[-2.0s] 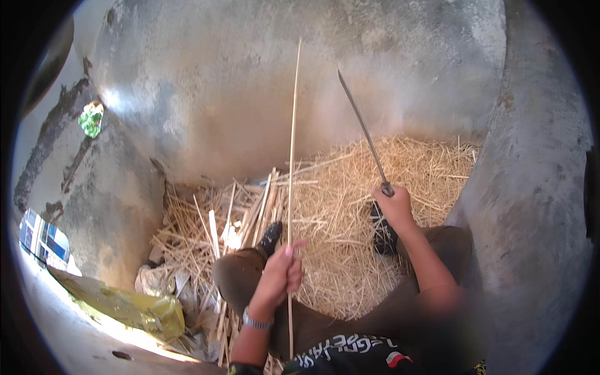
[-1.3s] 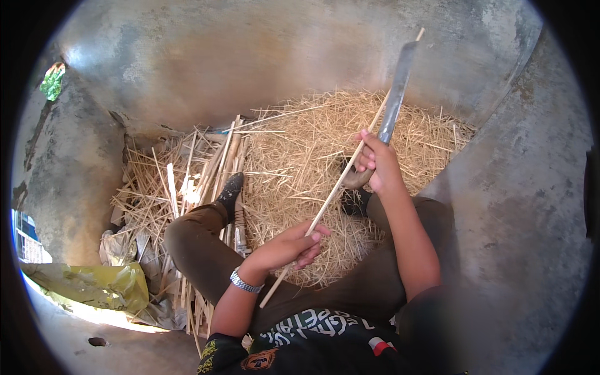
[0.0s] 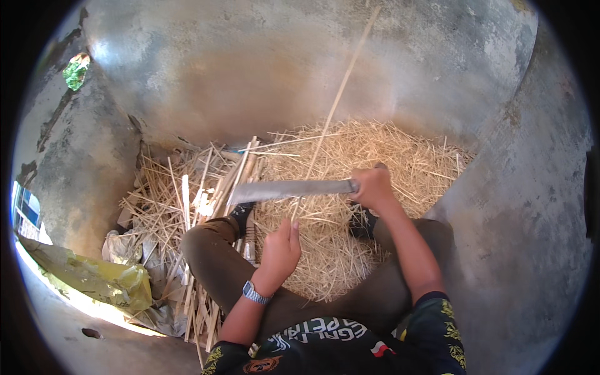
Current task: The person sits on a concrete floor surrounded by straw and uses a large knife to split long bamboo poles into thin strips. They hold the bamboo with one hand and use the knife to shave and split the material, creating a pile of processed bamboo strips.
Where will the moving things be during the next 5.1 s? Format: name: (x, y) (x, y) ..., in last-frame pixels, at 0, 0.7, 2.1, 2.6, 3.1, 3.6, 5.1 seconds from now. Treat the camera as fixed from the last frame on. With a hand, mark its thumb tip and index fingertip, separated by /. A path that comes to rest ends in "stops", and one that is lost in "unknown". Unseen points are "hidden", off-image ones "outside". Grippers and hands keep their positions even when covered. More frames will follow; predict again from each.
long thin bamboo strip: (305, 185) (299, 192) (129, 141) (222, 208) (257, 255) (302, 248) (308, 224)
large knife with curved handle: (311, 187) (350, 137) (391, 127) (364, 140) (378, 141) (405, 133) (322, 179)
left hand: (296, 227)/(291, 236) (261, 303)/(258, 315) (234, 180)/(251, 185) (305, 171)/(315, 168) (326, 184)/(332, 174) (363, 230)/(354, 196) (313, 214)/(307, 228)
right hand: (352, 182)/(358, 181) (376, 165)/(379, 168) (377, 146)/(375, 156) (351, 161)/(342, 168) (359, 158)/(356, 159) (386, 144)/(391, 150) (360, 183)/(365, 182)

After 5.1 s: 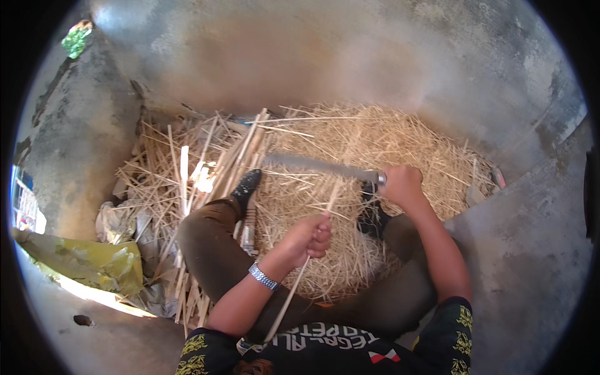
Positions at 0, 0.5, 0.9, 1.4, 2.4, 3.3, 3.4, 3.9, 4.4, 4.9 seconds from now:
long thin bamboo strip: (321, 225) (324, 218) (321, 217) (319, 220) (317, 215) (313, 209) (313, 209) (311, 220) (316, 210) (318, 209)
large knife with curved handle: (339, 170) (403, 163) (345, 161) (339, 164) (361, 142) (343, 164) (349, 156) (332, 174) (368, 145) (396, 119)
left hand: (327, 214)/(320, 229) (326, 211)/(322, 230) (323, 209)/(320, 227) (324, 211)/(326, 224) (322, 210)/(322, 225) (312, 206)/(318, 222) stops
right hand: (382, 181)/(387, 181) (400, 171)/(405, 173) (386, 179)/(391, 180) (382, 182)/(386, 182) (392, 168)/(398, 172) (391, 172)/(397, 173) (395, 170)/(400, 171) (383, 176)/(390, 177) (392, 162)/(395, 164) (407, 158)/(410, 162)

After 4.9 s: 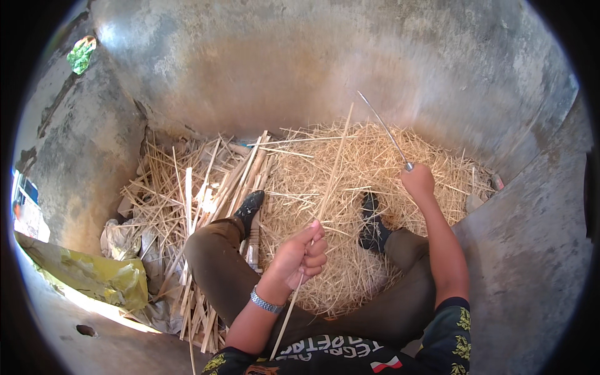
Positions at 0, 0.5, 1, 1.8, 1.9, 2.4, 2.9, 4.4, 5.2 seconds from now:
long thin bamboo strip: (317, 225) (312, 228) (313, 232) (320, 214) (320, 215) (338, 232) (342, 225) (313, 227) (313, 226)
large knife with curved handle: (390, 135) (357, 158) (337, 182) (400, 175) (385, 134) (378, 130) (376, 137) (331, 190) (330, 182)
left hand: (314, 222)/(315, 239) (314, 228)/(322, 233) (316, 236)/(322, 236) (310, 226)/(317, 237) (313, 227)/(320, 237) (330, 246)/(338, 253) (332, 247)/(340, 256) (315, 227)/(322, 233) (308, 230)/(319, 233)
right hand: (403, 172)/(406, 176) (386, 182)/(390, 186) (385, 182)/(390, 180) (397, 180)/(401, 183) (395, 178)/(397, 182) (401, 167)/(404, 170) (400, 168)/(404, 172) (375, 187)/(381, 187) (375, 192)/(378, 191)

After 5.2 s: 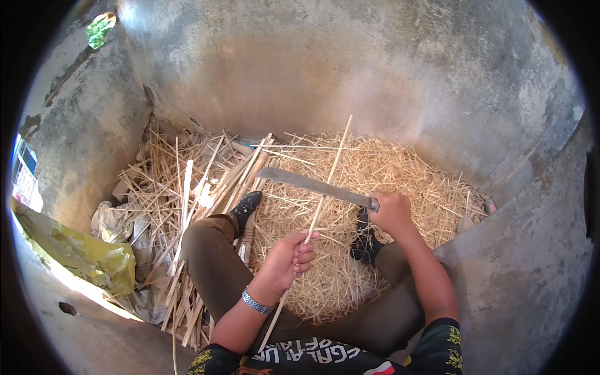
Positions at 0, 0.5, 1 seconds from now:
large knife with curved handle: (330, 190) (390, 143) (322, 213)
right hand: (372, 204)/(376, 204) (408, 183)/(410, 184) (372, 205)/(376, 208)

